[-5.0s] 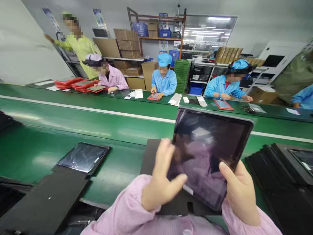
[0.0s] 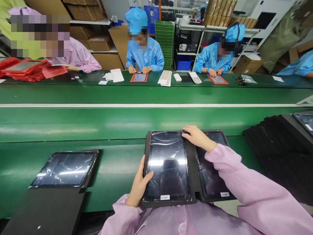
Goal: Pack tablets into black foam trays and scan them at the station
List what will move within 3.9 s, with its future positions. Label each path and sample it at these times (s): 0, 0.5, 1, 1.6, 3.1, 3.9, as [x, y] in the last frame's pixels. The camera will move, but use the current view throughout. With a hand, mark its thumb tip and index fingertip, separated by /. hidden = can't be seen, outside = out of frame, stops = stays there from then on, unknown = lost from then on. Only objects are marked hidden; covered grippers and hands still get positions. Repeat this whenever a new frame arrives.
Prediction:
black foam tray: [193, 168] [193, 151] [190, 154] [196, 169] [201, 181] [201, 181]
film-covered tablet: [168, 165] [168, 172] [167, 165] [170, 165] [175, 157] [175, 157]
film-covered tablet: [214, 171] [214, 171] [214, 171] [214, 171] [232, 155] [223, 161]
left hand: [151, 169]/[144, 155] [150, 167]/[140, 153] [152, 150]/[148, 140] [155, 139]/[152, 133] [202, 161]/[198, 161] [186, 145]/[194, 137]
right hand: [185, 135]/[181, 131] [173, 157]/[175, 163] [188, 180]/[177, 182] [183, 136]/[181, 138] [259, 171]/[250, 176] [223, 134]/[221, 139]

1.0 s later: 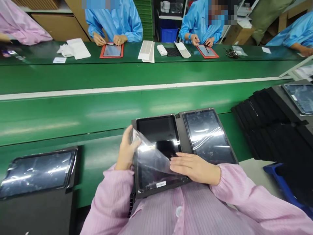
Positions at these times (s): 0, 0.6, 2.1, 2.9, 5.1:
black foam tray: [182, 137] [189, 149] [181, 154] stops
film-covered tablet: [158, 152] [162, 151] [165, 144] [165, 144] [155, 121]
film-covered tablet: [209, 138] [209, 138] [217, 137] [206, 141] [173, 162]
left hand: [140, 139]/[134, 129] [141, 127]/[138, 120] [194, 143]/[190, 143] [177, 129]/[185, 119] unknown
right hand: [181, 163]/[170, 167] [172, 120]/[171, 123] [251, 146]/[241, 151] [214, 113]/[212, 118] [193, 165]/[185, 150]

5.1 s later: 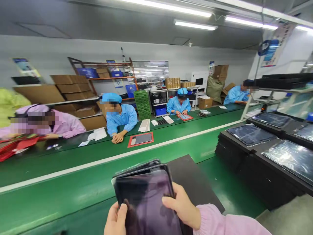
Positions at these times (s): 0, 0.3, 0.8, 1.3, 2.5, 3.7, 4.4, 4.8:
film-covered tablet: [137, 171] [176, 186] [180, 189] [172, 193] [169, 203] stops
film-covered tablet: [148, 202] [175, 179] [177, 182] [169, 186] [173, 200] stops
right hand: [161, 201]/[161, 194] [186, 188]/[179, 169] [187, 188]/[183, 179] [186, 186]/[177, 174] [158, 166]/[156, 164] [159, 174]/[155, 164] [160, 177]/[154, 163] [158, 172]/[155, 164]

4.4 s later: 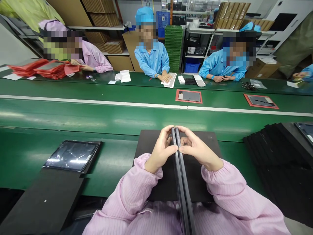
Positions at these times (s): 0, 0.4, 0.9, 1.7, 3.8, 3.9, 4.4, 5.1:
film-covered tablet: [179, 178] [179, 177] [179, 178] [180, 180] [187, 177] [186, 177] [186, 176] [158, 145]
film-covered tablet: [184, 178] [184, 177] [184, 178] [185, 181] [196, 180] [193, 179] [186, 164] [188, 165]
left hand: [178, 147]/[174, 128] [177, 143]/[173, 129] [175, 135]/[172, 129] [178, 147]/[174, 126] unknown
right hand: [178, 149]/[174, 129] [177, 143]/[174, 130] [176, 136]/[175, 131] [178, 146]/[174, 127] [193, 152]/[197, 132] [192, 145]/[194, 126] [206, 154]/[204, 154] [204, 154]/[207, 166]

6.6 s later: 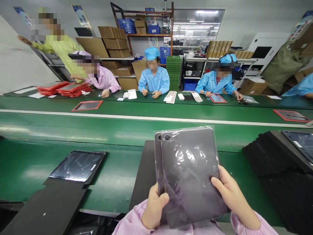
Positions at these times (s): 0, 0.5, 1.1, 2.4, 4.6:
black foam tray: [148, 171] [148, 171] [148, 171] [148, 171] outside
film-covered tablet: [159, 166] [144, 162] [174, 165] [167, 171] outside
film-covered tablet: [192, 176] [218, 159] [210, 189] [210, 189] outside
left hand: [168, 191]/[172, 182] [139, 180]/[135, 178] [165, 186]/[165, 177] [152, 165]/[152, 156] [262, 122]/[263, 129]
right hand: [211, 175]/[207, 167] [217, 168]/[212, 150] [195, 158]/[205, 169] [193, 167]/[187, 155] outside

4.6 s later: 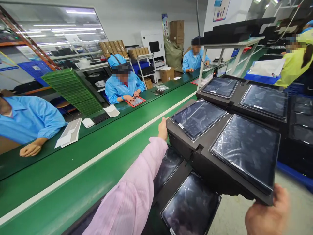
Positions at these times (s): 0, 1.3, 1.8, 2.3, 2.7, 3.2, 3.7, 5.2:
black foam tray: [215, 136] hidden [161, 137] stops
film-covered tablet: [198, 118] hidden [168, 125] stops
black foam tray: [86, 221] outside outside outside outside outside outside outside
left hand: [162, 114]/[169, 118] outside outside unknown

